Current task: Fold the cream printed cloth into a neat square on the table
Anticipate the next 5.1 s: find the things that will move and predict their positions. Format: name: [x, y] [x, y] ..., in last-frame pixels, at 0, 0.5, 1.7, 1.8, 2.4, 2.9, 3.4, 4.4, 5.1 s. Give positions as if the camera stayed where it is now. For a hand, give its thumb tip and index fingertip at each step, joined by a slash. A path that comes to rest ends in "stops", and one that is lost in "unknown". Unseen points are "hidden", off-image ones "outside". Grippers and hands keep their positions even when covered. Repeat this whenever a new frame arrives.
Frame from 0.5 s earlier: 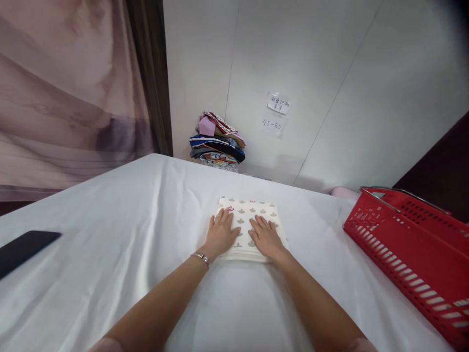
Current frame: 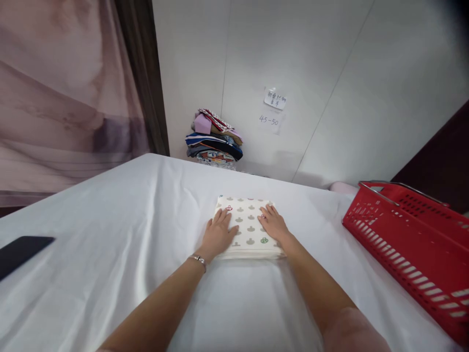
left hand: [235, 226]/[233, 216] [229, 223]/[223, 212] [217, 223]/[212, 217] [216, 228]/[210, 219] [219, 236]/[217, 221] [225, 248]/[228, 239] [219, 245]/[220, 240] [221, 242]/[221, 248] [219, 242]/[219, 248]
right hand: [260, 216]/[260, 209] [267, 220]/[268, 212] [273, 236]/[271, 226] [273, 236]/[271, 226] [245, 258]/[246, 238] [244, 255]/[241, 240] [249, 255]/[244, 245] [252, 249]/[247, 250] [251, 249]/[247, 253]

